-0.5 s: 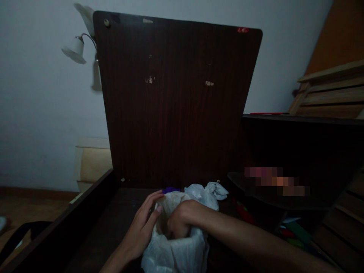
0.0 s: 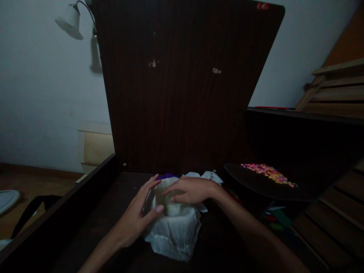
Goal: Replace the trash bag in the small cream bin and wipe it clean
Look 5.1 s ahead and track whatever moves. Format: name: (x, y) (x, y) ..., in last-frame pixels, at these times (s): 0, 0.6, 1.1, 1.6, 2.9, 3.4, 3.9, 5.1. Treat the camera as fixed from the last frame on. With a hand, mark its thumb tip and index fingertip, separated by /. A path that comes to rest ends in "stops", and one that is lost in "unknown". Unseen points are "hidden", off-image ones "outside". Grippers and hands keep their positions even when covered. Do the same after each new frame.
brown bin rim ring: hidden (212, 220) (212, 220) (212, 220) (212, 220) (218, 225) (229, 206) (176, 197)
left hand: (162, 204)/(161, 181) (166, 225)/(153, 187) (163, 231)/(148, 187) (182, 204)/(184, 206) unknown
right hand: (171, 201)/(162, 197) (184, 230)/(192, 182) (193, 227)/(202, 193) (207, 231)/(209, 214) (223, 248)/(217, 243) (228, 246)/(222, 244) (237, 231)/(232, 227) (188, 218)/(186, 204)

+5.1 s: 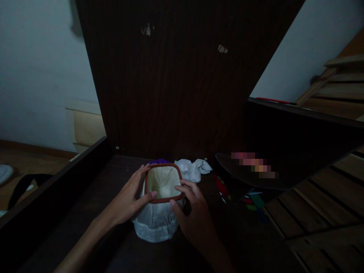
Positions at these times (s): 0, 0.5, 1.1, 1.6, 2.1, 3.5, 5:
left hand: (155, 191)/(151, 168) (155, 197)/(150, 165) (158, 201)/(150, 165) (158, 201)/(150, 166) (158, 195)/(150, 166) (160, 198)/(154, 167) (162, 199)/(160, 166)
right hand: (175, 201)/(173, 190) (179, 177)/(179, 164) (176, 178)/(174, 165) (176, 178)/(174, 166) (177, 177)/(174, 167) (166, 203)/(170, 166) (165, 206)/(169, 165)

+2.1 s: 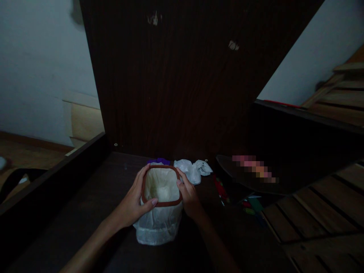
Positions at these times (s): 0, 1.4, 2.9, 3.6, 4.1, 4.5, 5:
white plastic trash bag: (159, 209) (159, 209) (159, 209) (160, 211) (161, 194) (159, 198) (158, 199)
left hand: (158, 198)/(150, 166) (159, 201)/(154, 168) (162, 202)/(160, 167) (158, 212)/(152, 165) (140, 207)/(147, 178) (130, 203)/(147, 184) (138, 197)/(134, 181)
right hand: (178, 179)/(174, 168) (165, 207)/(171, 167) (165, 209)/(169, 165) (171, 218)/(179, 166) (182, 201)/(179, 202) (186, 194)/(179, 186) (190, 188)/(185, 181)

